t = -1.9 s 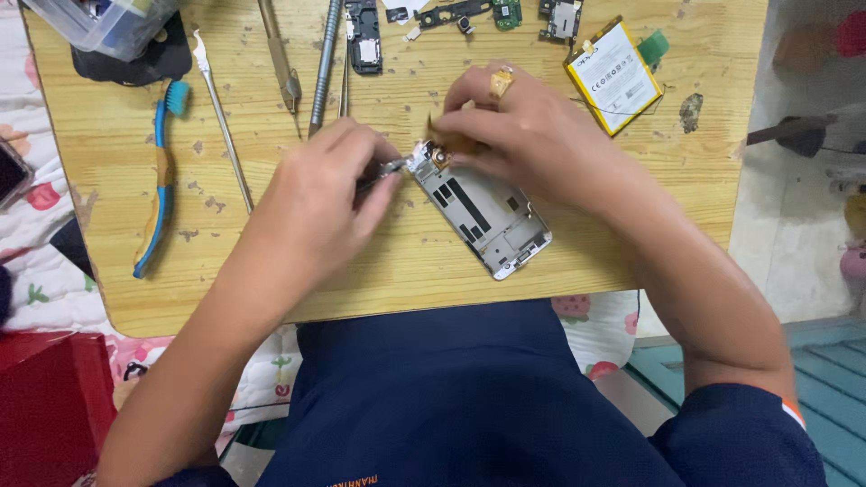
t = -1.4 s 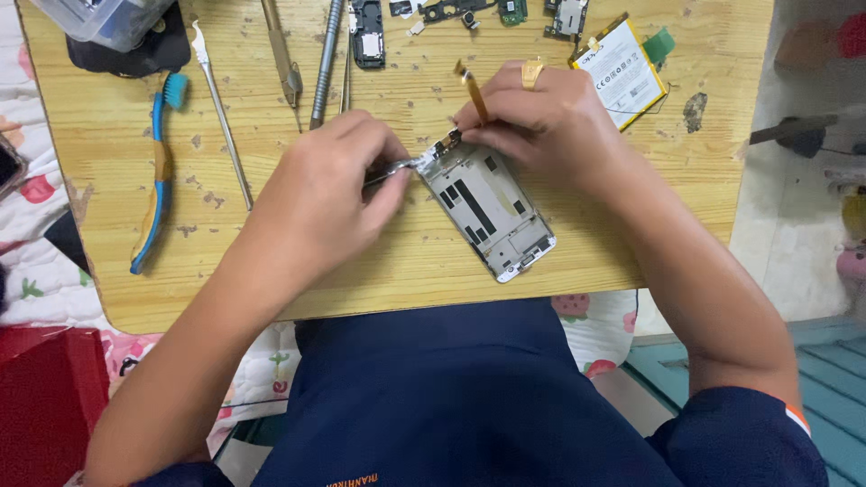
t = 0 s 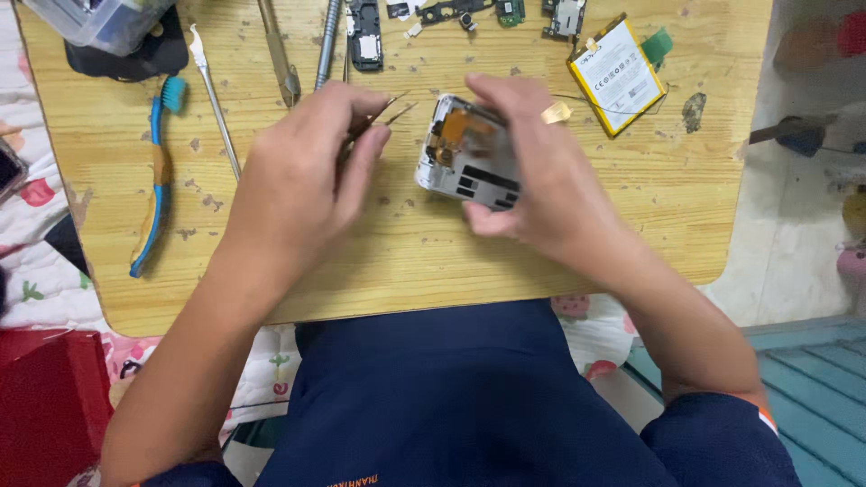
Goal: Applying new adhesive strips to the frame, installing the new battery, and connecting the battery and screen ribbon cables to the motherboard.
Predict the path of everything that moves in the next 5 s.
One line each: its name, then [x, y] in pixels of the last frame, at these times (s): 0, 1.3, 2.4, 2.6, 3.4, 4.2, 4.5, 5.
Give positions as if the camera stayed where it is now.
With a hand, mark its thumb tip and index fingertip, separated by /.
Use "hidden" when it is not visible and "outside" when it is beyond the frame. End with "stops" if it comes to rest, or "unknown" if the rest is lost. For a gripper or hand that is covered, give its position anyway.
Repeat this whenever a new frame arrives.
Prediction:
white phone frame with orange ribbon cable: [484, 162] [506, 156] [497, 154] [495, 152] [492, 156] [502, 184] stops
black curved-tip tweezers: [349, 141] [385, 174] [376, 172] [360, 167] [376, 170] [397, 165] [397, 165] [409, 178]
left hand: [377, 129]/[378, 111] [426, 161]/[435, 162] [405, 148]/[424, 129] [395, 146]/[419, 133] [403, 147]/[419, 136] [411, 167]/[405, 157] [409, 166]/[403, 158] [429, 175]/[407, 168]
right hand: [468, 206]/[473, 79] [480, 160]/[517, 80] [466, 173]/[500, 103] [461, 171]/[493, 101] [470, 182]/[491, 113] [503, 134]/[486, 118] [485, 115]/[486, 121] [486, 118]/[502, 136]

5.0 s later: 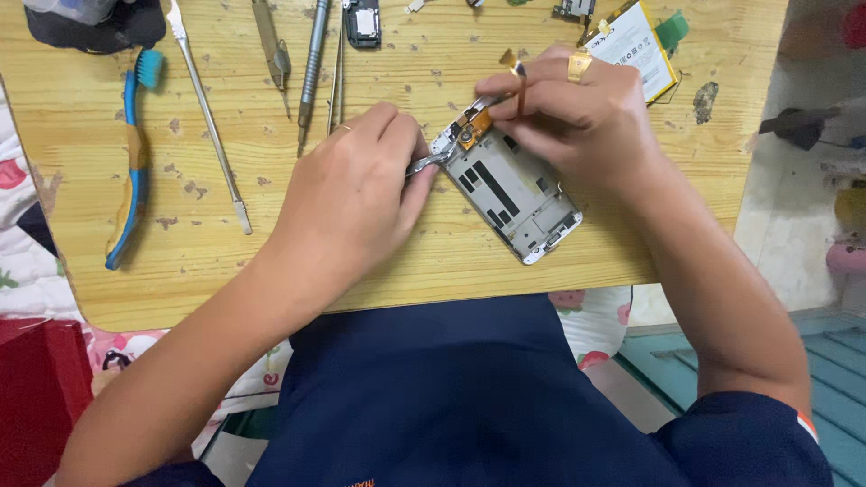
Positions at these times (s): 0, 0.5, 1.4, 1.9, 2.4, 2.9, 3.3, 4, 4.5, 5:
white phone frame with orange ribbon cable: [507, 184] [511, 188] [507, 188] [504, 189] [494, 189] [486, 185] [496, 171] [504, 161] stops
black curved-tip tweezers: [410, 169] [418, 165] [420, 167] [439, 158] [438, 152] [424, 156] [403, 168] [382, 166] [391, 162] [407, 163]
left hand: [430, 166]/[408, 158] [439, 163]/[419, 155] [437, 165]/[418, 160] [427, 150]/[413, 168] [420, 147]/[417, 165] [421, 164]/[418, 154] [414, 172]/[408, 156] [399, 166]/[395, 158] [403, 169]/[398, 153] [411, 162]/[397, 163]
right hand: [493, 106]/[510, 126] [502, 117]/[512, 124] [503, 112]/[511, 124] [507, 111]/[510, 125] [510, 114]/[513, 127] [440, 234]/[515, 93] [484, 203]/[491, 115] [498, 200]/[502, 106] [500, 201]/[502, 112] [499, 197]/[508, 106]

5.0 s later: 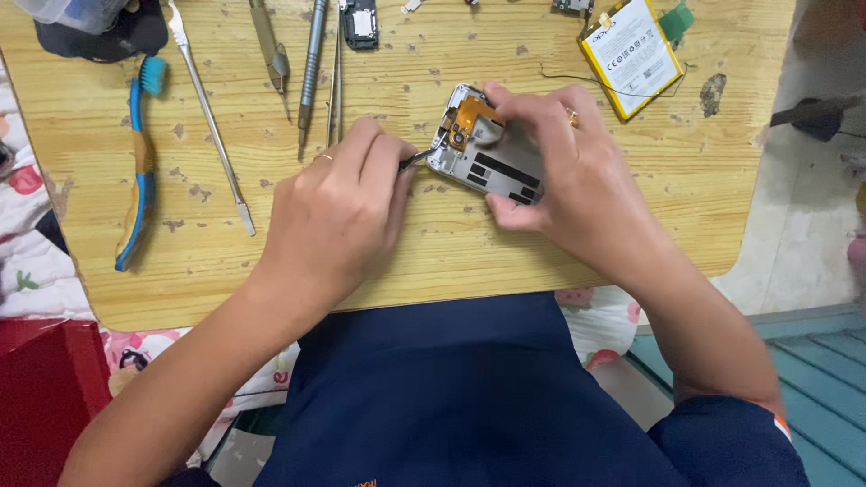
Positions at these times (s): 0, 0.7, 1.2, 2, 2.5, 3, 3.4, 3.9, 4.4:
white phone frame with orange ribbon cable: [503, 156] [506, 156] [508, 154] [510, 142] [513, 142] [522, 154] [527, 160] stops
black curved-tip tweezers: [403, 164] [403, 163] [407, 158] [408, 143] [398, 149] [383, 140] [418, 144] [435, 137] hidden
left hand: [407, 163]/[394, 164] [414, 166]/[397, 159] [414, 152]/[394, 158] [417, 147]/[401, 142] [412, 150]/[397, 143] [394, 148]/[378, 135] [381, 119]/[381, 151] [365, 124]/[386, 144] [389, 136]/[396, 151]
right hand: [498, 196]/[504, 104] [500, 193]/[507, 108] [494, 191]/[503, 89] [513, 186]/[526, 95] [518, 194]/[530, 82] [505, 188]/[482, 113] [512, 184]/[480, 126] [512, 187]/[478, 113] [519, 183]/[477, 135]

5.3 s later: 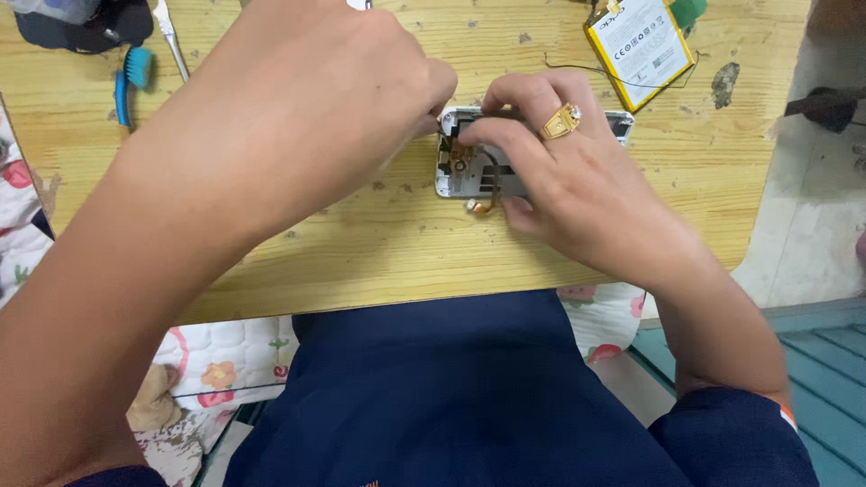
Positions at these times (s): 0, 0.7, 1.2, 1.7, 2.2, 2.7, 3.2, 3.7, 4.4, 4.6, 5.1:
white phone frame with orange ribbon cable: [532, 153] [517, 138] [505, 133] [515, 129] [522, 133] [520, 134] [518, 133] [515, 138] [511, 142] stops
black curved-tip tweezers: hidden [341, 126] [365, 144] [356, 142] [385, 152] [383, 149] [402, 140] [413, 141] [409, 137] [413, 131] [410, 130]
left hand: [344, 95]/[368, 125] [377, 117]/[374, 102] [376, 136]/[376, 139] [378, 136]/[369, 131] [392, 153]/[379, 152] [394, 153]/[374, 151] [408, 153]/[377, 147] [416, 147]/[391, 149] [416, 145]/[384, 144] [414, 140]/[385, 129] [417, 143]/[383, 141]
right hand: [503, 177]/[474, 132] [515, 177]/[461, 129] [504, 165]/[464, 132] [524, 162]/[469, 133] [513, 160]/[459, 122] [510, 155]/[455, 123] [507, 160]/[459, 124] [511, 163]/[458, 121] [512, 170]/[458, 120] [511, 171]/[460, 121] [503, 167]/[465, 122]

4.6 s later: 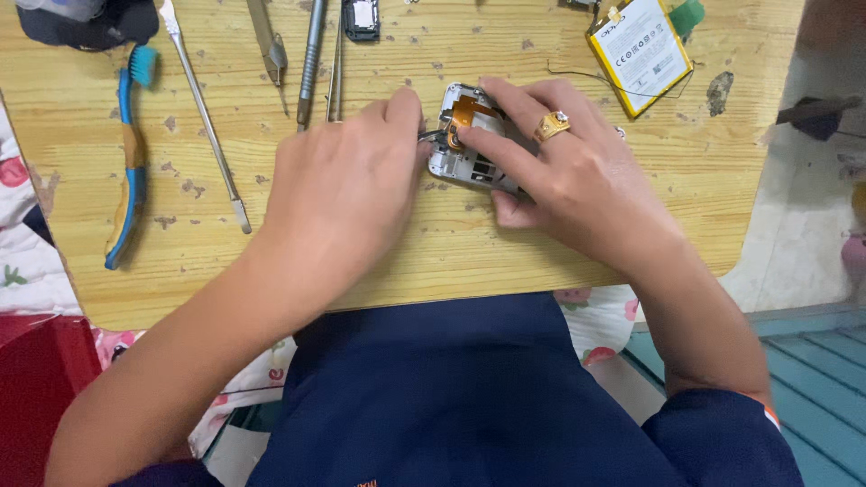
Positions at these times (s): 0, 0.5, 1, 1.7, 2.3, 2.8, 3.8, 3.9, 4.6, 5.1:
white phone frame with orange ribbon cable: [518, 150] [518, 150] [518, 149] [505, 129] [516, 129] [518, 137] [546, 140] [541, 142] [511, 169] [514, 161]
black curved-tip tweezers: [425, 137] [421, 136] [421, 131] [412, 120] [225, 49] [269, 84] stops
silver double-ended pry tool: [206, 115] [206, 115] [206, 115] [206, 115] [203, 110] [201, 106] [353, 193] [356, 195] [355, 208] [343, 116]
left hand: [422, 145]/[394, 134] [425, 148]/[392, 146] [423, 134]/[391, 129] [423, 123]/[395, 128] [213, 135]/[205, 17] [195, 144]/[172, 153] [418, 156]/[424, 157] [418, 162]/[424, 164] [414, 176]/[434, 168] [371, 135]/[366, 113]
right hand: [516, 176]/[469, 128] [510, 173]/[474, 128] [506, 172]/[491, 126] [447, 126]/[463, 63] [457, 115]/[478, 66] [466, 127]/[490, 76] [507, 96]/[546, 53] [494, 104]/[535, 60] [493, 117]/[486, 93] [447, 128]/[453, 126]

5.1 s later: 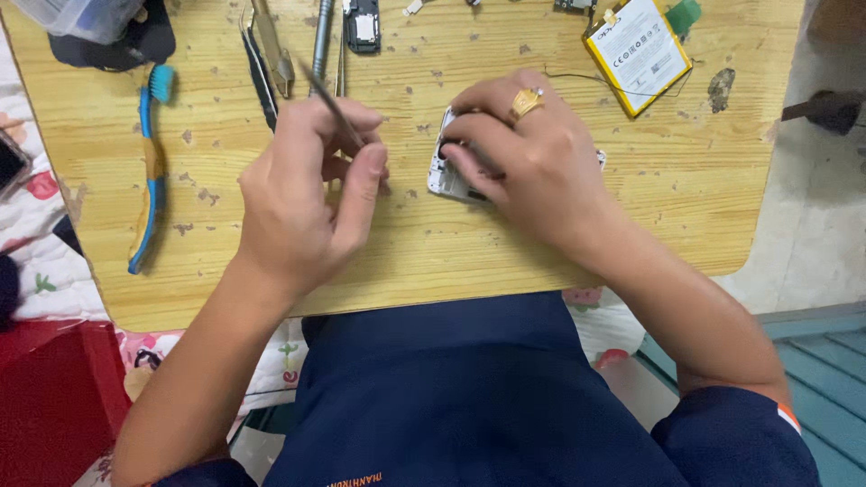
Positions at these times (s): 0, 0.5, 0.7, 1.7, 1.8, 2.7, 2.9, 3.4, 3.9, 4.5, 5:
white phone frame with orange ribbon cable: [511, 165] [521, 173] [523, 177] [536, 199] [535, 199] [528, 201] [527, 203] [531, 205] [530, 204] [537, 229] [523, 269]
silver double-ended pry tool: [346, 127] [422, 169] [425, 170] [431, 187] [431, 187] [435, 193] [434, 195] [435, 199] [433, 199] [425, 221] [422, 248]
left hand: [373, 144]/[368, 124] [467, 193]/[446, 207] [470, 187]/[449, 212] [476, 202]/[457, 220] [476, 202]/[454, 223] [477, 212]/[450, 223] [475, 214]/[451, 222] [476, 217]/[449, 230] [474, 215]/[449, 228] [463, 231]/[440, 240] [453, 275]/[431, 281]
right hand: [447, 136]/[452, 134] [479, 119]/[481, 125] [477, 116]/[480, 132] [476, 129]/[478, 144] [477, 131]/[477, 145] [480, 157]/[496, 162] [482, 153]/[494, 160] [488, 149]/[483, 154] [483, 130]/[489, 157] [480, 149]/[488, 172] [483, 177]/[499, 197]

